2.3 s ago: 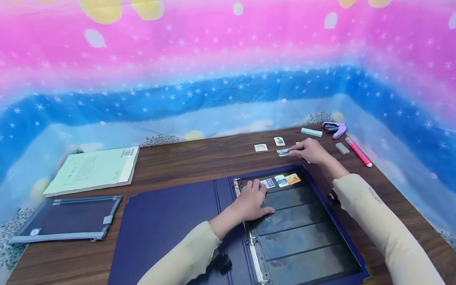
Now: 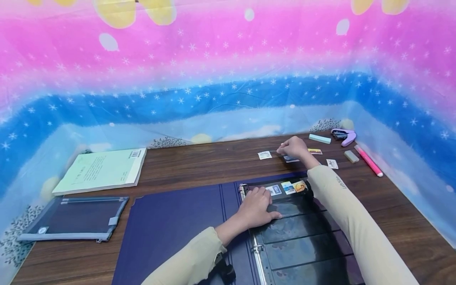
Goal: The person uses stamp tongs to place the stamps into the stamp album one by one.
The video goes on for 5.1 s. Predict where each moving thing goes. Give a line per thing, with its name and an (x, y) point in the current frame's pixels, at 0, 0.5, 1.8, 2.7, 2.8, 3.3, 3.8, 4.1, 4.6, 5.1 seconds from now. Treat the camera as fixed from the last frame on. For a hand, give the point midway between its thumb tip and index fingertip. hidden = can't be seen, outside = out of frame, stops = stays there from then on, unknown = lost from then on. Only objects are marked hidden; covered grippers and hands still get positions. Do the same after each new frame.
metal stamp tongs: (277, 153) (276, 154) (270, 153) (290, 176) (291, 181) (289, 193) (289, 199) (288, 202) (286, 204) (283, 203)
white stamp with faint gray picture: (264, 155) (264, 155) (258, 154) (275, 179) (277, 185) (277, 200) (277, 207) (276, 209) stops
left hand: (269, 207) (269, 207) (269, 207) (266, 200) stops
right hand: (272, 151) (274, 154) (267, 153) (286, 175) (288, 180) (286, 191) (286, 195) (285, 198) (283, 199) (280, 199)

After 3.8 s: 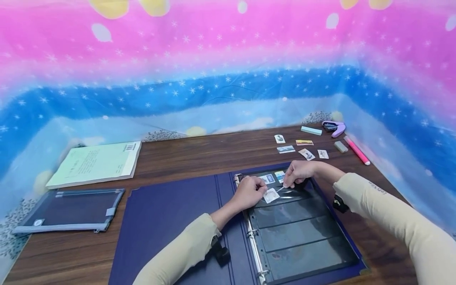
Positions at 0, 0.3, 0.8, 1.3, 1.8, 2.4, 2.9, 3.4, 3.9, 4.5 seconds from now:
metal stamp tongs: (281, 188) (281, 191) (279, 193) (276, 193) (284, 178) (296, 144) (291, 137) (288, 137) (285, 137) (282, 132)
right hand: (279, 185) (278, 187) (276, 189) (274, 188) (280, 173) (293, 144) (288, 136) (284, 136) (281, 136) (278, 133)

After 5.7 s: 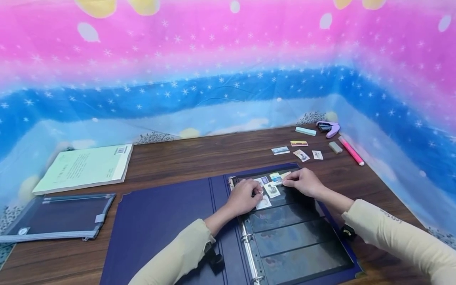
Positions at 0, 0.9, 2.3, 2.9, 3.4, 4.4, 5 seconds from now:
metal stamp tongs: (281, 183) (284, 187) (308, 154) (314, 151) (310, 153) (306, 152) (297, 179)
white stamp with dark green figure: (272, 190) (277, 196) stops
cream stamp with purple and orange figure: (301, 155) (301, 155) (301, 155) (301, 155) (301, 155) (294, 153) (286, 181)
left hand: (256, 192) (256, 192) (260, 193) (269, 191) stops
right hand: (277, 180) (278, 183) (301, 153) (309, 149) (305, 150) (300, 150) (292, 176)

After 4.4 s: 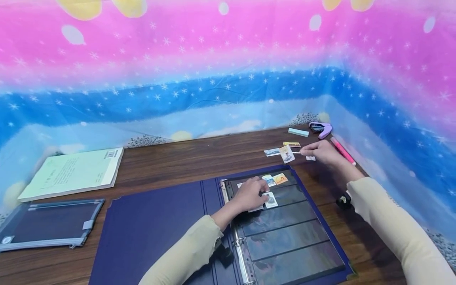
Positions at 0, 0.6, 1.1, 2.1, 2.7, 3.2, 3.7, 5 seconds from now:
metal stamp tongs: (299, 153) (290, 180) (290, 185) (292, 186) (289, 185) (290, 187) (293, 187) (299, 167)
cream stamp with purple and orange figure: (286, 154) (278, 183) (280, 189) (284, 194) (281, 191) (284, 194) stops
right hand: (293, 151) (285, 178) (286, 180) (285, 180) (284, 180) (284, 181) (286, 180) (294, 164)

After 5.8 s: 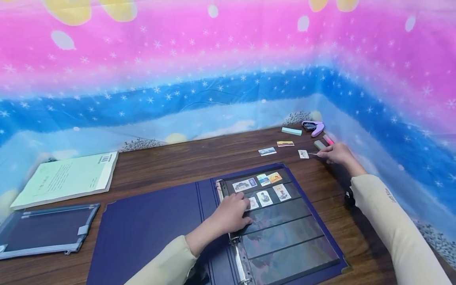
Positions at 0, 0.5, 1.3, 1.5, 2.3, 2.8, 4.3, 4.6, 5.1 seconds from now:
metal stamp tongs: (315, 154) (310, 152) (302, 156) (300, 156) (298, 153) (276, 165) (263, 202) (263, 206) (262, 208)
small white stamp with brownish picture: (304, 154) (300, 153) (291, 157) (289, 157) (287, 156) (264, 168) (252, 211) (252, 216) (251, 218)
right hand: (310, 153) (304, 151) (298, 156) (296, 156) (292, 154) (274, 164) (259, 198) (259, 201) (258, 203)

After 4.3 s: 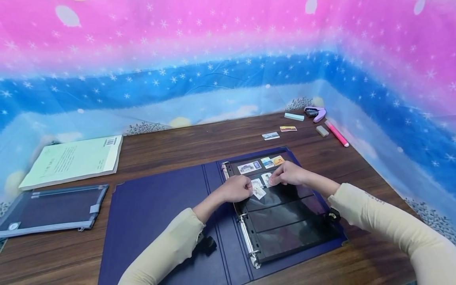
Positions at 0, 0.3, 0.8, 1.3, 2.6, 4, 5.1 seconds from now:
metal stamp tongs: (267, 185) (267, 189) (266, 191) (267, 189) (267, 191) (266, 192) (298, 136)
right hand: (263, 181) (264, 185) (262, 187) (264, 185) (263, 186) (262, 185) (294, 137)

